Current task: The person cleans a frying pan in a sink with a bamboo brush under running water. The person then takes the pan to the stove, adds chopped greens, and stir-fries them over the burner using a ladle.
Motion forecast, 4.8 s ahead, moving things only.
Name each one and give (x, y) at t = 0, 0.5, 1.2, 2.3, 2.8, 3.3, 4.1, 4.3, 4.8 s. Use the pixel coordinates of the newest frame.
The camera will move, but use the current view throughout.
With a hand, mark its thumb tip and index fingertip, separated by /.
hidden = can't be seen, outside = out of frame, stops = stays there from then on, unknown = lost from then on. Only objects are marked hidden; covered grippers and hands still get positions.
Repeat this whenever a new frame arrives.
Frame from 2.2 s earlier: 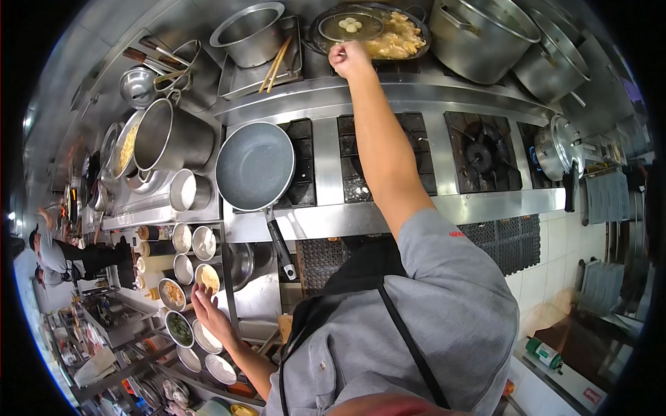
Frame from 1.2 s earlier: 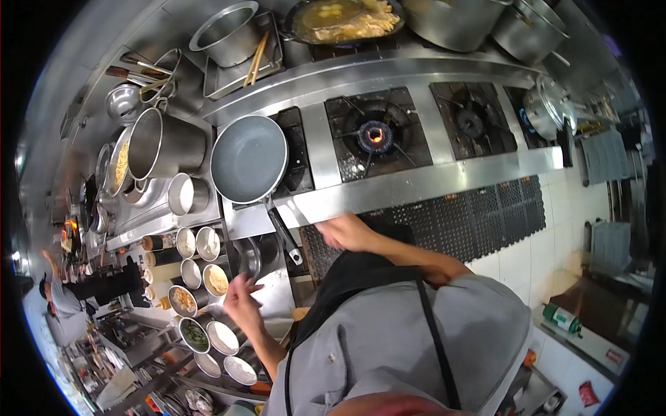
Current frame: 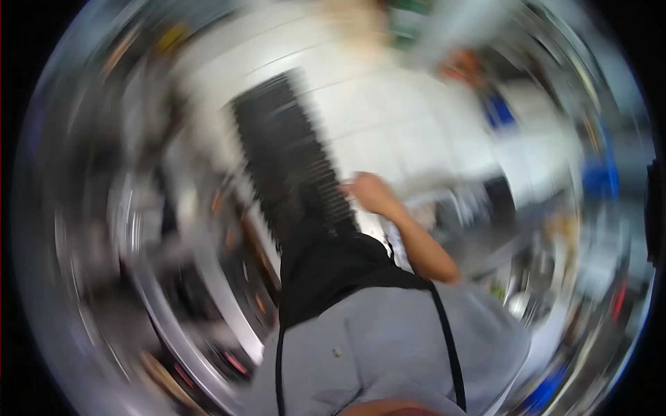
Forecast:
long steel ladle with wooden handle: hidden hidden hidden hidden (134, 45) (134, 45) (141, 55) (141, 54) (126, 32)
left hand: (283, 295)/(279, 295) (327, 94)/(325, 92) (488, 118)/(486, 119) (340, 92)/(334, 95) unknown
right hand: (347, 194)/(351, 193) (437, 179)/(436, 181) (522, 175)/(519, 180) outside unknown

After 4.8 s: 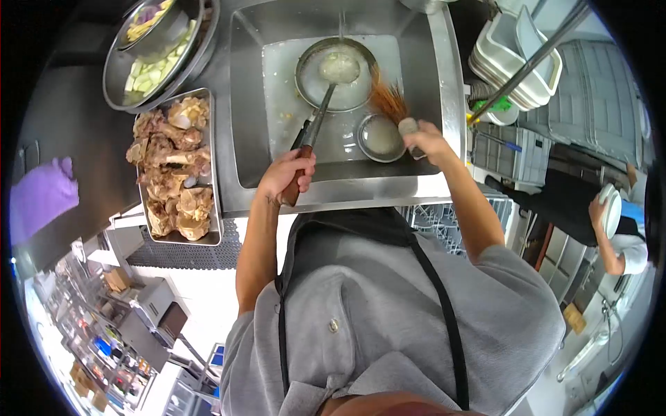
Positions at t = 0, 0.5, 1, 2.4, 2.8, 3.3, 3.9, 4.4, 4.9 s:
long steel ladle with wooden handle: (322, 112) (318, 111) (315, 111) (320, 116) (309, 110) (305, 106) (320, 112) (320, 113) (278, 90)
bamboo wok brush: (395, 109) (349, 59) (348, 61) (335, 79) (344, 80) (366, 36) (336, 68) (343, 73) (391, 53)
left hand: (314, 159)/(313, 156) (315, 166)/(313, 163) (316, 161)/(319, 155) (316, 158)/(321, 156) (320, 169)/(315, 161) (306, 177)/(305, 166) (325, 169)/(321, 162) (307, 168)/(311, 163) (254, 174)/(252, 158)
right hand: (405, 144)/(414, 119) (370, 92)/(360, 70) (353, 93)/(363, 76) (363, 94)/(353, 71) (363, 99)/(367, 77) (376, 81)/(386, 54) (362, 93)/(365, 76) (379, 91)/(367, 67) (413, 95)/(425, 69)

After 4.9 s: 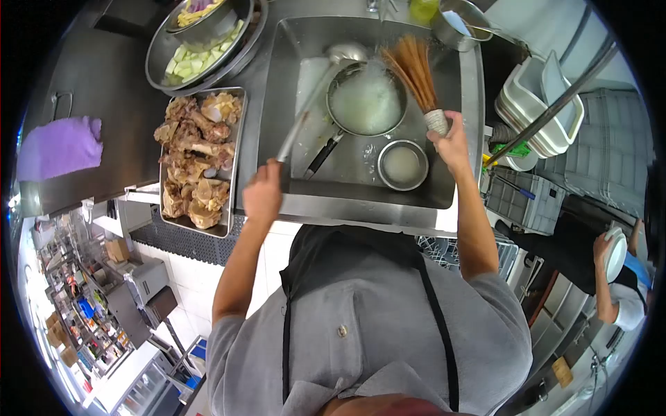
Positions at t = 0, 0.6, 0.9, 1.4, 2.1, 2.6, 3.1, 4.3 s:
long steel ladle with wooden handle: (309, 104) (326, 94) (328, 109) (311, 119) (312, 82) (349, 97) (340, 96) (329, 104)
bamboo wok brush: (420, 85) (468, 53) (426, 86) (421, 64) (422, 72) (426, 74) (409, 82) (376, 96)
left hand: (273, 178)/(273, 162) (267, 175)/(270, 160) (285, 190)/(285, 176) (252, 177)/(255, 164) (258, 150)/(260, 134) (326, 171)/(333, 166) (305, 144)/(306, 133) (295, 145)/(288, 145)
right hand: (434, 129)/(449, 106) (429, 115)/(462, 86) (410, 142)/(429, 110) (431, 125)/(433, 90) (445, 119)/(445, 85) (423, 128)/(431, 97) (431, 126)/(429, 96) (402, 143)/(406, 116)

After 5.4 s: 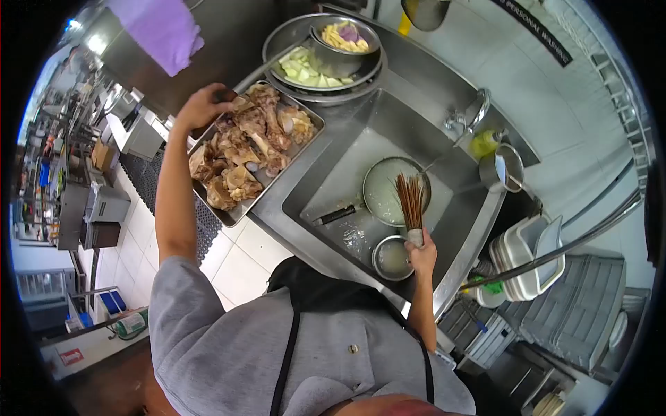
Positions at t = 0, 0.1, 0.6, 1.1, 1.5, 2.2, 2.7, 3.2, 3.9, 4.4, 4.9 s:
bamboo wok brush: (412, 206) (414, 211) (422, 188) (389, 182) (375, 200) (381, 183) (385, 172) (399, 157) (440, 176) (451, 207) (387, 212)
worn frying pan with black handle: (394, 191) (394, 191) (394, 191) (390, 185) (388, 190) (403, 173) (398, 182) (392, 182) (401, 183) (397, 187) (401, 181)
left hand: (230, 104)/(221, 86) (239, 87)/(225, 72) (403, 166)/(397, 160) (338, 212)/(336, 211) (336, 209)/(334, 208) (447, 136)/(447, 133) (344, 213)/(341, 208) (340, 210)/(340, 207) (362, 169)/(358, 167) (339, 182)/(339, 180) (340, 189)/(342, 186)
right hand: (409, 243)/(423, 227) (412, 244)/(426, 227) (414, 224)/(423, 207) (387, 211)/(392, 204) (394, 207)/(400, 199) (425, 156)/(430, 163) (381, 197)/(390, 186) (377, 157)/(382, 159) (459, 206)/(458, 191) (439, 238)/(442, 225) (404, 237)/(403, 221)

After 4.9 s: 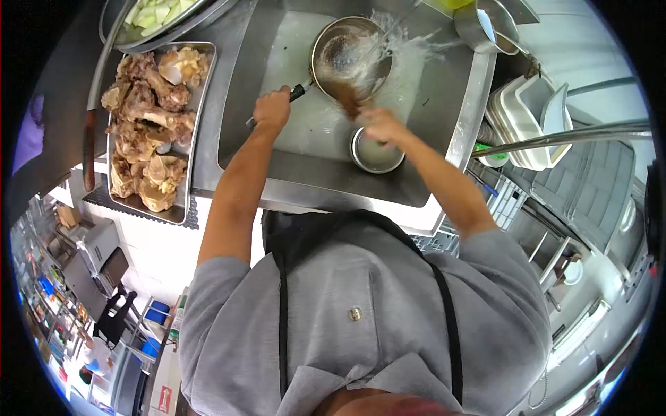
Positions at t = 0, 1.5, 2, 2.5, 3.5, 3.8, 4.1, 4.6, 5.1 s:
bamboo wok brush: (349, 101) (345, 67) (332, 91) (347, 63) (341, 80) (385, 38) (400, 60) (390, 43) (409, 113)
worn frying pan with black handle: (352, 59) (353, 77) (357, 81) (359, 82) (356, 60) (369, 63) (370, 79) (352, 62) (363, 84)
left hand: (278, 101)/(280, 95) (283, 115)/(283, 114) (282, 113)/(281, 111) (283, 118)/(282, 116) (307, 103)/(294, 80) (333, 125)/(326, 117) (312, 118)/(309, 114) (280, 83)/(282, 78) (409, 40)/(405, 38)
right hand: (379, 125)/(372, 105) (359, 105)/(361, 104) (354, 104)/(356, 96) (347, 104)/(351, 98) (366, 100)/(362, 85) (412, 70)/(408, 61) (421, 100)/(416, 94) (417, 78)/(409, 65) (419, 165)/(430, 139)

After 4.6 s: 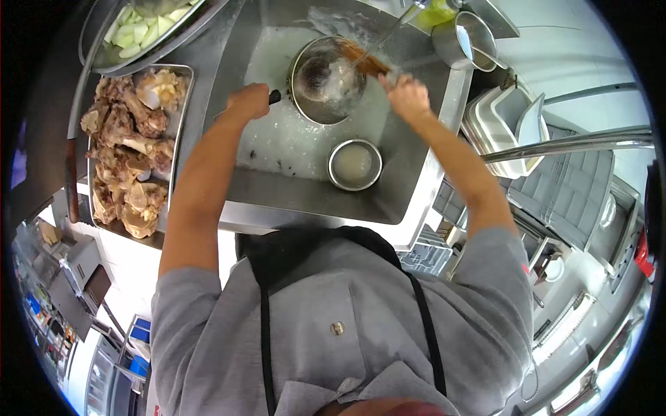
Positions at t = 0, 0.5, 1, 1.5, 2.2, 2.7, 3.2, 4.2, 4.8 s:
bamboo wok brush: (366, 62) (384, 135) (370, 144) (324, 137) (333, 117) (339, 105) (289, 104) (380, 148) (451, 298)
worn frying pan with black handle: (328, 80) (338, 101) (338, 101) (332, 99) (320, 99) (315, 107) (322, 101) (324, 115) (322, 80)
left hand: (256, 106)/(259, 100) (386, 59)/(381, 57) (406, 76)/(397, 73) (282, 141)/(273, 130) (253, 156)/(249, 152) (274, 155)/(270, 151) (261, 155)/(259, 150) (286, 168)/(278, 172) (171, 250)/(166, 240)
right hand: (392, 98)/(385, 84) (394, 186)/(405, 159) (381, 200)/(394, 174) (344, 163)/(344, 138) (349, 120)/(349, 119) (371, 117)/(371, 113) (290, 105)/(289, 103) (390, 193)/(398, 159) (440, 329)/(468, 322)

